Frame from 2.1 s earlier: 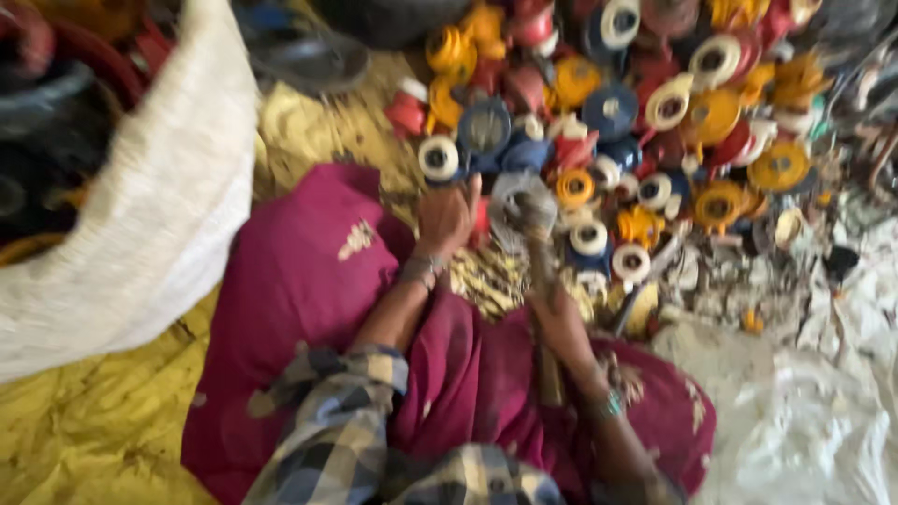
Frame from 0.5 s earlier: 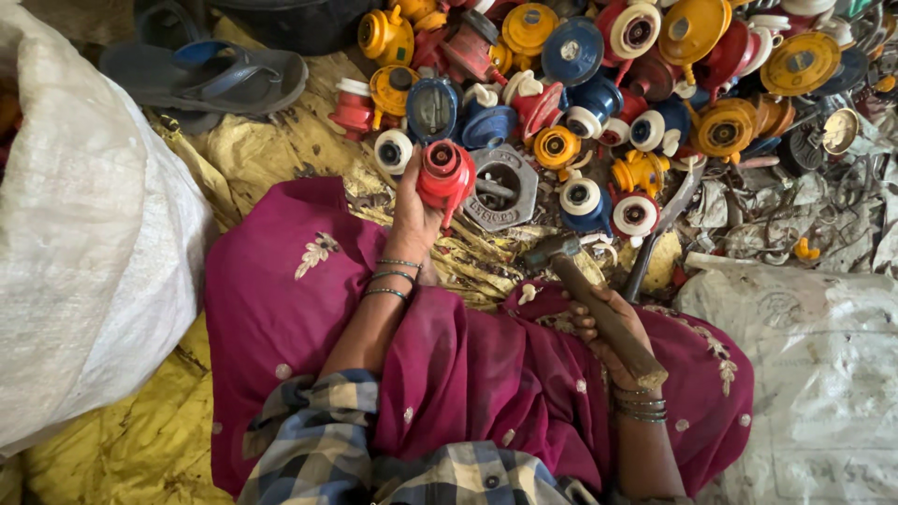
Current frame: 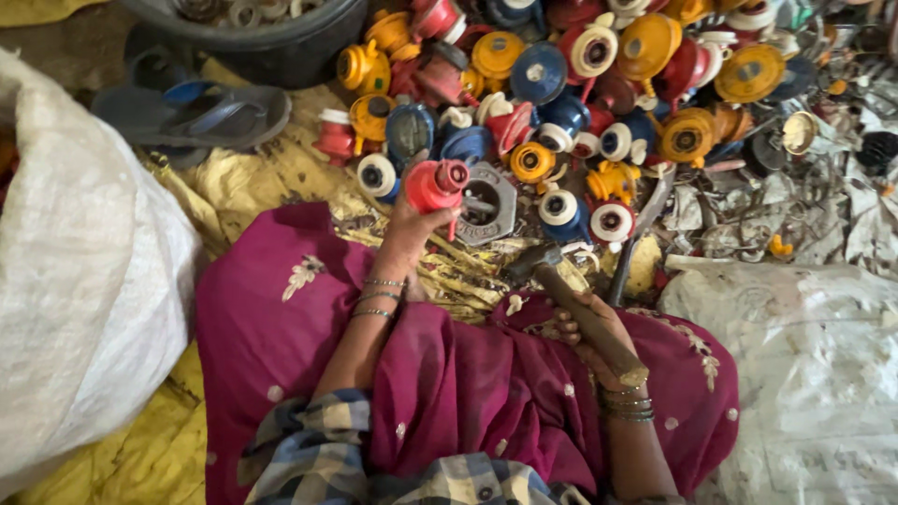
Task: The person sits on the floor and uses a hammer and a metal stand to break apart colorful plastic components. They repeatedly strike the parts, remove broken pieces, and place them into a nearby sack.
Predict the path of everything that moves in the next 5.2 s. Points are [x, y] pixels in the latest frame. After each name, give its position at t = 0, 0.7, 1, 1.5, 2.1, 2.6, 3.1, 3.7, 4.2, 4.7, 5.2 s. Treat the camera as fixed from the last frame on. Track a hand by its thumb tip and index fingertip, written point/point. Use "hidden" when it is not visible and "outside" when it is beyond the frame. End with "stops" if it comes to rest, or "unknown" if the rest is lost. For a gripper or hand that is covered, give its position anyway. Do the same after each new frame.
red gas regulator body: [435, 187] [437, 225] [435, 229] [437, 214] [458, 216] [461, 212] [466, 203] [466, 202] [467, 201] [452, 177] [448, 188]
left hand: [456, 209]/[430, 155] [425, 236]/[429, 181] [448, 258]/[444, 222] [413, 203]/[426, 215] [452, 237]/[431, 230] [444, 218]/[442, 236] [454, 225]/[443, 231] [449, 214]/[448, 230] [456, 224]/[454, 243] [435, 204]/[434, 225] [436, 204]/[433, 223]
right hand: [580, 293]/[552, 300] [580, 288]/[554, 294] [573, 291]/[551, 296] [569, 287]/[550, 297] [578, 289]/[551, 296] [574, 294]/[553, 303] [570, 293]/[556, 299] [560, 297]/[556, 304] [562, 295]/[557, 302] stops

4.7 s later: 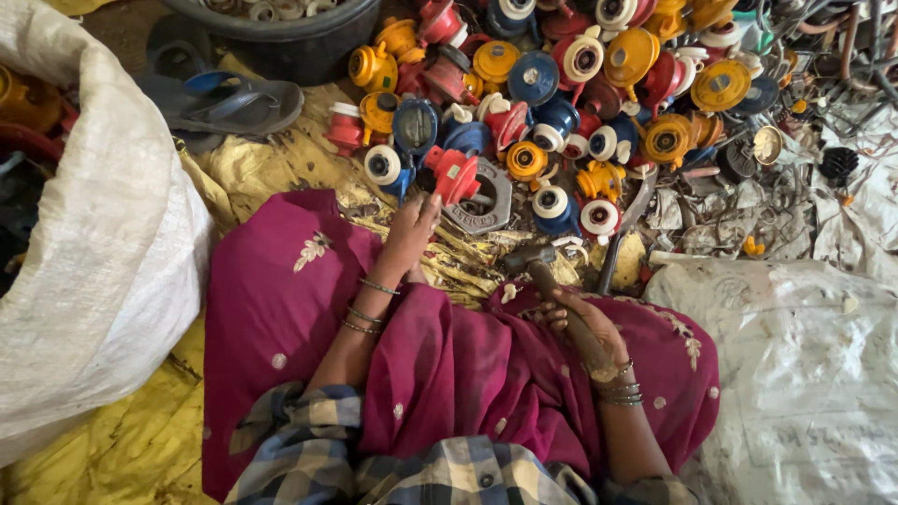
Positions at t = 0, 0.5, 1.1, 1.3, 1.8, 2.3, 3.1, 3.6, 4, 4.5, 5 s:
hammer with wooden handle: [561, 304] [564, 305] [549, 308] [581, 261] [558, 254] [527, 264] [563, 252] [541, 261] [549, 269] [535, 272] [734, 266]
red gas regulator body: [453, 174] [449, 186] [460, 192] [465, 195] [461, 191] [458, 187] [463, 191] [461, 189] [443, 178] [458, 188] [462, 193]
left hand: [436, 199]/[434, 220] [437, 200]/[433, 220] [447, 208]/[435, 217] [449, 212]/[436, 219] [448, 213]/[433, 222] [445, 213]/[435, 222] [447, 210]/[436, 220] [444, 208]/[434, 216] [429, 199]/[427, 213] [442, 204]/[434, 216] [449, 211]/[435, 216]
right hand: [559, 293]/[544, 298] [560, 293]/[545, 298] [535, 309]/[538, 295] [559, 298]/[571, 277] [543, 270]/[548, 265] [513, 276]/[523, 266] [552, 272]/[560, 264] [557, 284]/[556, 283] [539, 280]/[544, 281] [524, 288]/[529, 285] [628, 307]/[624, 279]

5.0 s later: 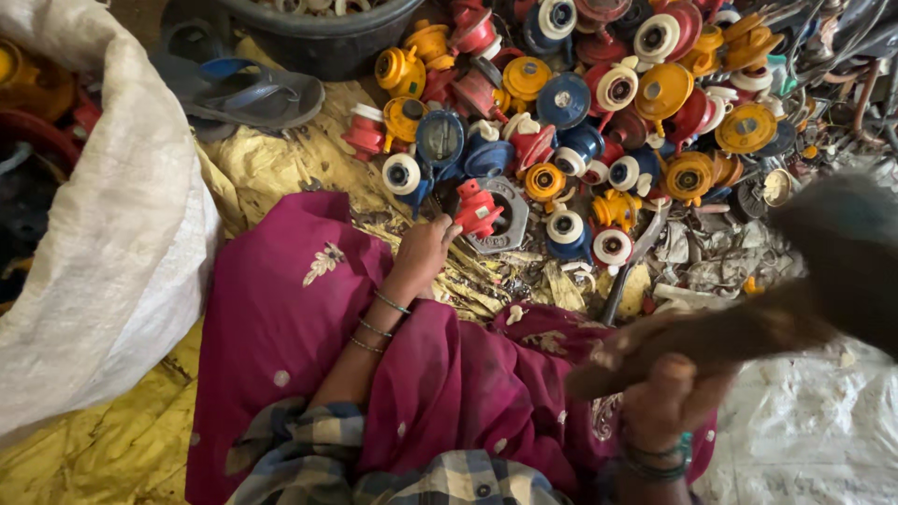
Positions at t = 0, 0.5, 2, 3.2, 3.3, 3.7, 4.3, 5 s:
hammer with wooden handle: [758, 316] [611, 281] [550, 309] [543, 308] [543, 307] [534, 317] [536, 303] [528, 293]
red gas regulator body: [477, 209] [475, 210] [468, 220] [481, 226] [482, 226] [477, 235] [482, 232] [488, 227]
left hand: [462, 226]/[447, 230] [460, 227]/[447, 233] [445, 220]/[448, 205] [463, 239]/[452, 236] [463, 241]/[452, 237] [456, 234]/[454, 234] [460, 231]/[458, 236] [466, 230]/[466, 232]
right hand: [646, 346]/[642, 316] [599, 308]/[606, 298] [549, 308]/[539, 309] [531, 308]/[529, 308] [529, 309]/[529, 306] [519, 316]/[524, 314] [522, 317]/[536, 304] [542, 324]/[552, 305]

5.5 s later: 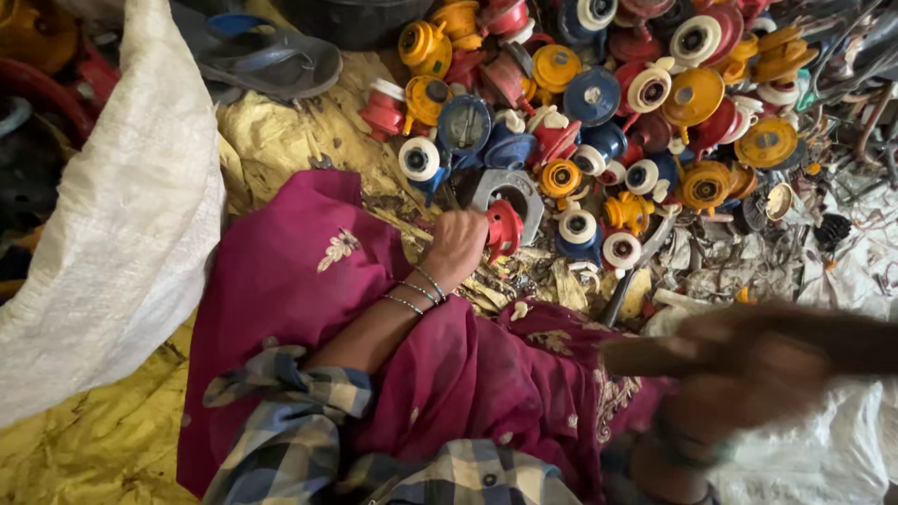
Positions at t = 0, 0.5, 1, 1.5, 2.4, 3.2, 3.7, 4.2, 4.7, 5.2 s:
hammer with wooden handle: [772, 348] [766, 314] [593, 299] [599, 302] [558, 296] [514, 345] stops
red gas regulator body: [502, 229] [501, 226] [492, 216] [492, 229] [482, 218] [489, 215] [479, 208] [489, 201] [451, 163] [495, 181]
round red regulator cover: hidden hidden hidden hidden [565, 184] hidden hidden [561, 221] [466, 217] outside
shiny metal diaphragm disc with black rim: hidden hidden hidden hidden hidden [492, 216] [480, 207] [490, 199] [454, 160] [500, 177]
left hand: [476, 228]/[474, 233] [475, 228]/[473, 231] [464, 228]/[470, 217] [469, 229]/[466, 230] [457, 218]/[458, 216] [489, 224]/[489, 200] [489, 219]/[485, 193] [494, 210]/[486, 187] [473, 181]/[456, 158] [508, 202]/[497, 180]
right hand: [665, 342]/[658, 327] [680, 344]/[676, 329] [577, 314]/[577, 322] [577, 323]/[586, 317] [548, 317]/[552, 327] [511, 346]/[511, 340] [578, 231]/[590, 206] [589, 233]/[580, 226] [483, 218]/[479, 196] [333, 250]/[328, 175]

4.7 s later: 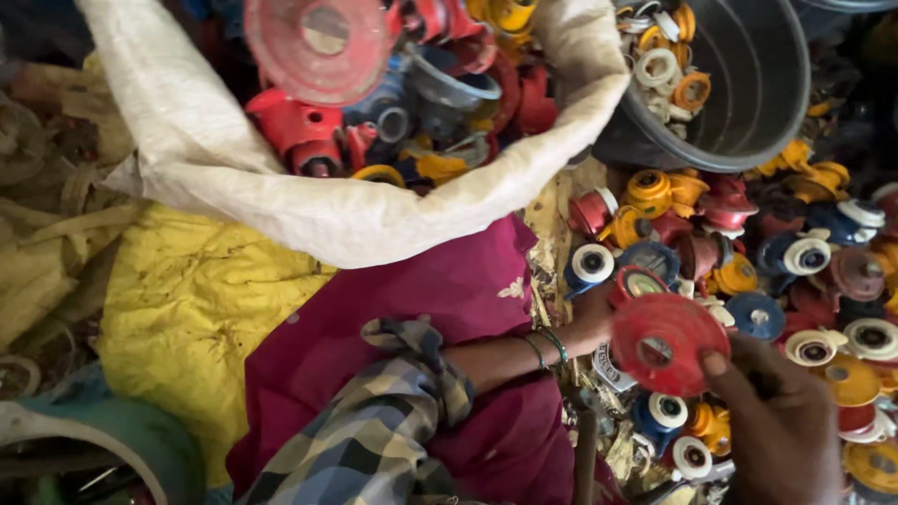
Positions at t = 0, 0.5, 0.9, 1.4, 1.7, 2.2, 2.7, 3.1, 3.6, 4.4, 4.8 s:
red gas regulator body: [640, 285] [667, 324] [661, 360] [665, 378] [661, 386] [655, 391] [653, 392] [650, 396] [646, 405] [634, 408] [635, 412]
round red regulator cover: [668, 344] [448, 98] stops
shiny metal diaphragm disc with black rim: [644, 285] [674, 324] [665, 361] [670, 383] [666, 391] [674, 398] [674, 401] [668, 407] [666, 415] [654, 420] [675, 425]
left hand: [650, 311]/[646, 283] [668, 349]/[668, 324] [658, 369]/[668, 345] [665, 385]/[679, 366] [658, 396]/[678, 375] [653, 407]/[674, 388] [648, 408]/[667, 392] [643, 414]/[666, 398] [643, 415]/[665, 400] [631, 405]/[642, 392] [637, 411]/[639, 394]
right hand: [711, 361]/[708, 340] [714, 329]/[719, 273] [718, 441]/[725, 431] [678, 420]/[696, 411] [678, 420]/[695, 413] [669, 426]/[686, 415] [669, 427]/[687, 418] [665, 426]/[681, 421] [702, 426]/[717, 408] [687, 419]/[701, 416] [693, 429]/[705, 424]

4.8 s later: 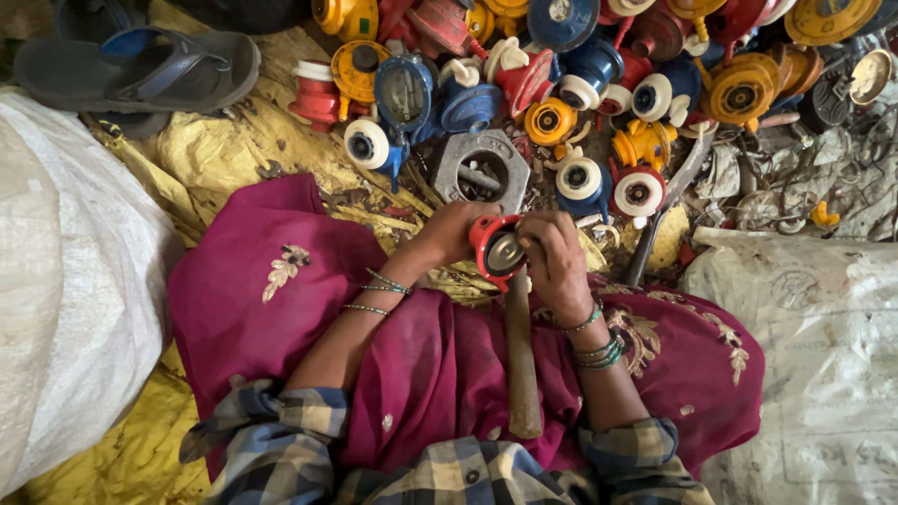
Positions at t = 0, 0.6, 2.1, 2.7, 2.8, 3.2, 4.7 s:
red gas regulator body: [498, 247] [494, 244] [459, 157] [455, 141] [456, 140] [453, 141] [500, 186]
shiny metal diaphragm disc with black rim: [505, 251] [499, 257] [561, 206] hidden hidden hidden hidden
left hand: [498, 244]/[489, 229] [488, 223]/[484, 217] [467, 172]/[458, 143] [469, 163]/[458, 145] [471, 156]/[458, 137] [464, 149]/[461, 129] [477, 174]/[485, 162]
right hand: [524, 236]/[525, 226] [515, 274]/[505, 258] [590, 199]/[584, 184] outside outside [508, 172]/[520, 128] [567, 188]/[530, 193]

